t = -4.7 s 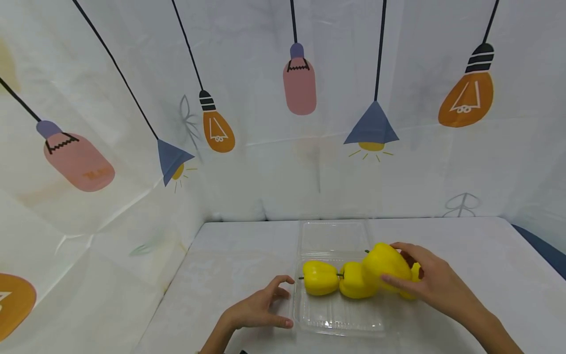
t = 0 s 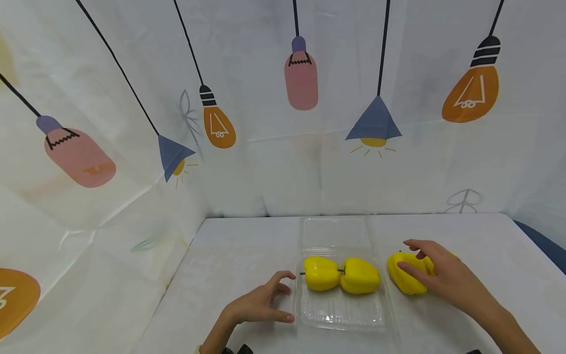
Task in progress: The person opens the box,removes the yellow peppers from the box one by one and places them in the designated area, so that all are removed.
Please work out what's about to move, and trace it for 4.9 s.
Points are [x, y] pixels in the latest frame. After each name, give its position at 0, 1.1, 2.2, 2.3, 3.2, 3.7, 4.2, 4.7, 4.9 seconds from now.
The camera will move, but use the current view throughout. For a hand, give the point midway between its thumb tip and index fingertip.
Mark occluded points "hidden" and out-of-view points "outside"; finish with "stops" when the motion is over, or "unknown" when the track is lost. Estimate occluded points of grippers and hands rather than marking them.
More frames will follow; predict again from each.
right hand: [407, 258] [374, 272] [352, 273] stops

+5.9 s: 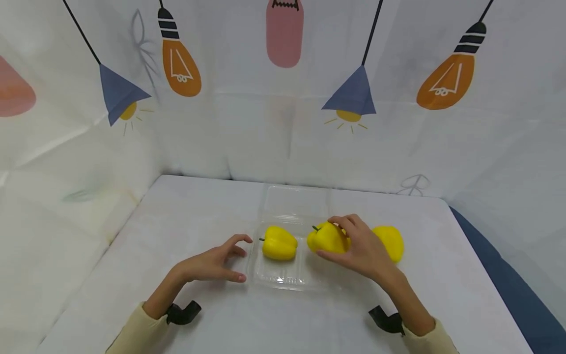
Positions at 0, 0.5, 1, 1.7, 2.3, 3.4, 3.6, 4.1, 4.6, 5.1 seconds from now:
yellow bell pepper: [328, 240] [341, 244] [349, 250] [361, 261] [365, 273] [361, 279] [360, 278] [359, 280] [363, 277] [363, 277]
right hand: [325, 241] [340, 245] [349, 251] [363, 258] [371, 267] [367, 274] [367, 275] [370, 272] [362, 261] [341, 251]

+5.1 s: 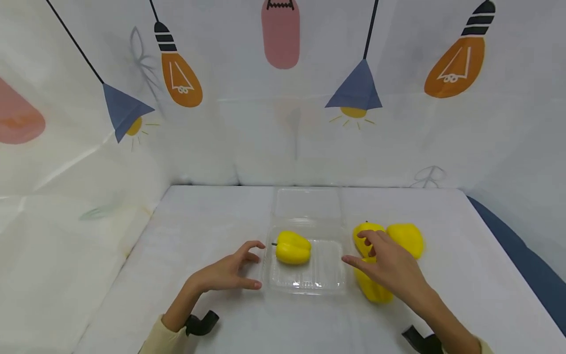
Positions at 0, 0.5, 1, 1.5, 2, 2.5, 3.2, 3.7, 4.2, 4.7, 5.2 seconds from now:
yellow bell pepper: [293, 249] [293, 249] [293, 249] [293, 249] [293, 249] [295, 248] [293, 249] [295, 249] [299, 247] [314, 243] [327, 243]
right hand: [354, 253] [331, 247] [313, 252] [305, 252] [299, 251] [295, 250] [294, 251] [296, 252] [301, 249] [316, 245] [329, 245]

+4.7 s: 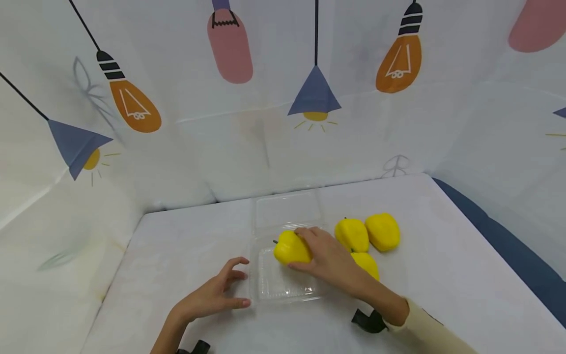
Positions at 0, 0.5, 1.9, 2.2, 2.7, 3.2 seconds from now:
yellow bell pepper: [293, 249] [304, 247] [352, 243] [362, 244] [377, 247] [389, 256]
right hand: [293, 252] [305, 250] [356, 244] [366, 245] [384, 246] [398, 254]

